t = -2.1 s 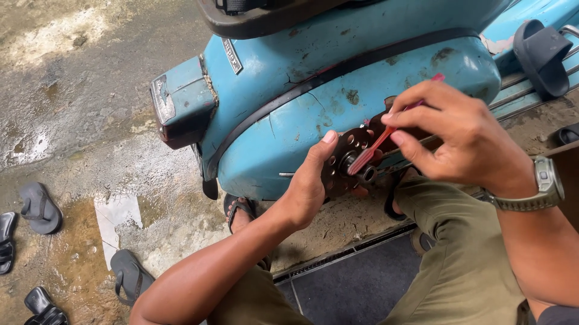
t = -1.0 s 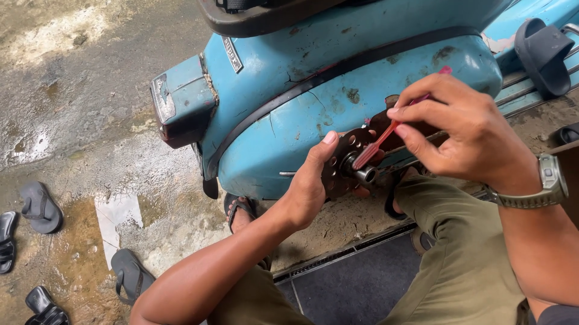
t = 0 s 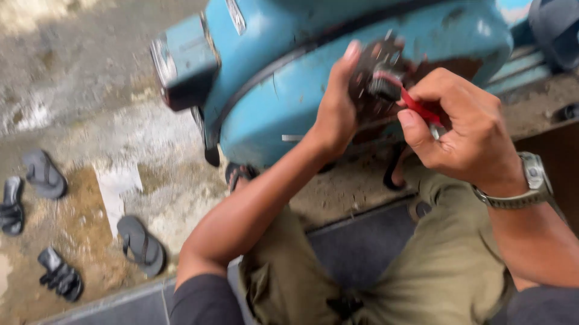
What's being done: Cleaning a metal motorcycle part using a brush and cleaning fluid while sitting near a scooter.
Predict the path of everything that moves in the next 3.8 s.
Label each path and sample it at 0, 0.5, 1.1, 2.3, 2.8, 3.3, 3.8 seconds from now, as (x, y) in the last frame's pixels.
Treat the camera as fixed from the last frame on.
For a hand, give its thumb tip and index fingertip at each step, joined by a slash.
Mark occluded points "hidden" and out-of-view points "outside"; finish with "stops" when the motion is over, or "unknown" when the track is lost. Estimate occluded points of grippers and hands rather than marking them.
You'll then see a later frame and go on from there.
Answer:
round perforated metal clutch plate with hub: (378, 81) (441, 64) (463, 69) (458, 68) (451, 69) (440, 76) (443, 75)
red toothbrush: (412, 103) (346, 212) (326, 238) (323, 250) (320, 269) (373, 200) (320, 221)
left hand: (352, 44)/(405, 43) (411, 43)/(459, 37) (436, 50)/(499, 39) (426, 56)/(488, 43) (411, 58)/(469, 44) (405, 46)/(467, 51) (402, 48)/(466, 46)
right hand: (405, 110)/(413, 103) (345, 210)/(328, 196) (328, 231)/(316, 223) (330, 227)/(318, 227) (318, 252)/(306, 242) (357, 184)/(348, 175) (303, 211)/(322, 203)

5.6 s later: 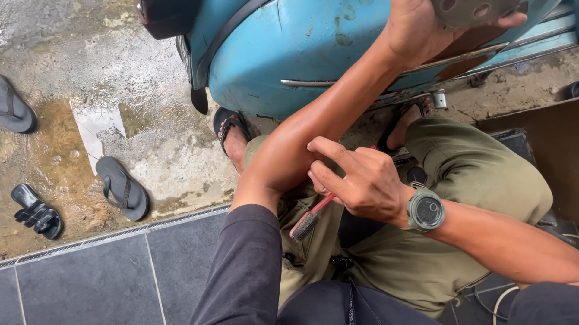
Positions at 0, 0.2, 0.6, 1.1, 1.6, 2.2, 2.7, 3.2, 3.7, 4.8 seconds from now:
round perforated metal clutch plate with hub: hidden (484, 13) (478, 7) (397, 54) (365, 74) (353, 74) (366, 72) (372, 71) (380, 69) (384, 69)
red toothbrush: (324, 202) (340, 208) (556, 57) (512, 41) (424, 35) (417, 22) (423, 19) (424, 36) (440, 15) (433, 26)
right hand: (318, 164)/(320, 166) (321, 170)/(338, 176) (502, 50)/(516, 44) (497, 30)/outside (438, 22)/outside (454, 10)/outside (428, 24)/outside (436, 21)/outside (453, 2)/outside (446, 12)/(448, 7)

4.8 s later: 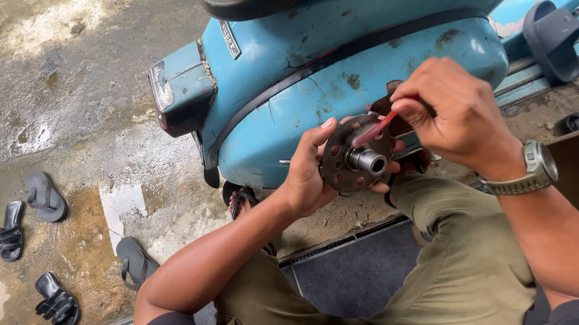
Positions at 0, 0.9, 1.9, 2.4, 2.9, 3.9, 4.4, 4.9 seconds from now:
round perforated metal clutch plate with hub: (356, 154) (352, 153) (345, 151) (343, 151) (342, 150) (319, 139) (318, 141) (325, 142)
red toothbrush: (391, 116) (393, 108) (387, 118) (393, 108) (393, 107) (469, 186) hidden hidden
left hand: (335, 120)/(386, 118) (323, 113)/(385, 118) (317, 111)/(377, 115) (314, 112)/(375, 114) (314, 112)/(375, 115) (285, 104)/(348, 103) (284, 107)/(345, 107) (292, 108)/(353, 109)
right hand: (396, 109)/(400, 100) (399, 102)/(403, 96) (395, 108)/(399, 102) (396, 104)/(402, 99) (396, 102)/(402, 98) (468, 230)/(412, 222) unknown

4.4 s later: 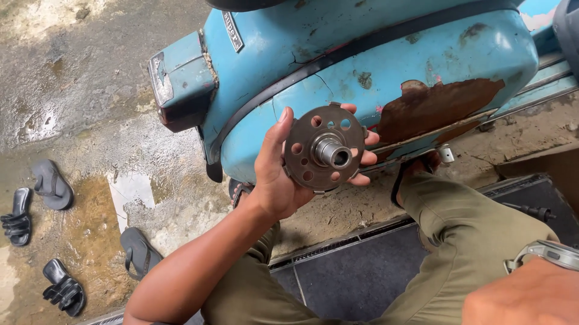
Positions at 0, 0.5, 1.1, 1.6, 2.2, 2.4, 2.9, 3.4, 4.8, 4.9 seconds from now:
round perforated metal clutch plate with hub: (325, 148) (332, 149) (334, 150) (331, 153) (337, 155) (337, 155) stops
red toothbrush: hidden hidden (471, 125) (392, 126) (389, 116) (387, 121) (388, 126) (390, 126) (391, 127) (397, 115)
left hand: (288, 110)/(356, 110) (298, 112)/(365, 112) (300, 111)/(368, 115) (295, 118)/(367, 116) (302, 117)/(373, 117) (306, 118)/(376, 121) (307, 117)/(377, 120) (307, 118)/(378, 122) (307, 119)/(379, 124) (307, 120)/(381, 127)

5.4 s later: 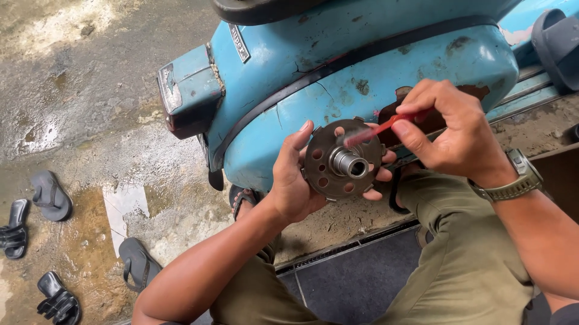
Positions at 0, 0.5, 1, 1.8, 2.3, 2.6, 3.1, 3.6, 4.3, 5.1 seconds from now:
round perforated metal clutch plate with hub: (342, 159) (341, 153) (364, 153) (360, 156) (359, 156) (358, 156) (358, 157) stops
red toothbrush: (388, 125) (381, 108) (408, 105) (412, 107) (407, 114) (410, 110) (407, 117) (403, 120) stops
left hand: (312, 122)/(379, 130) (306, 119)/(374, 120) (332, 117)/(402, 123) (330, 119)/(400, 126) (328, 117)/(399, 126) (327, 118)/(398, 126) (328, 118)/(399, 128) (326, 118)/(396, 125) stops
right hand: (398, 124)/(407, 112) (397, 102)/(412, 92) (419, 105)/(432, 96) (424, 107)/(437, 97) (421, 110)/(434, 99) (422, 109)/(437, 99) (421, 111)/(435, 101) stops

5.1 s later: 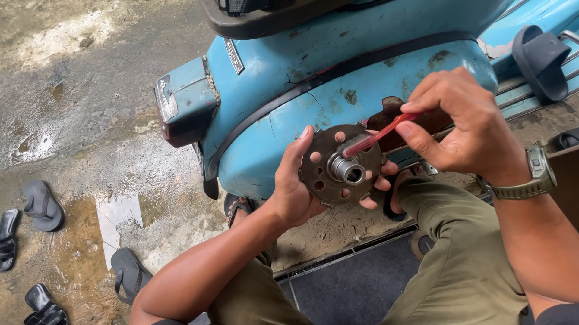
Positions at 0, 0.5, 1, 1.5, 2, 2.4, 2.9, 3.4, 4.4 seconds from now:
round perforated metal clutch plate with hub: (341, 165) (340, 166) (341, 165) (342, 163) (346, 161) (399, 158) (510, 229) (524, 251) (520, 213)
red toothbrush: (387, 129) (388, 128) (393, 119) (391, 119) (392, 123) (480, 159) (530, 252) (542, 274) hidden
left hand: (310, 127)/(376, 131) (309, 127)/(377, 134) (309, 126)/(377, 131) (310, 126)/(379, 132) (313, 124)/(383, 131) (369, 116)/(435, 125) (519, 190)/(518, 240) (544, 218)/(523, 246) (518, 177)/(537, 198)
right hand: (404, 121)/(416, 112) (403, 121)/(416, 111) (405, 117)/(417, 107) (404, 118)/(416, 108) (406, 120)/(419, 110) (475, 177)/(468, 158) (515, 249)/(518, 221) (521, 257)/(530, 235) unknown

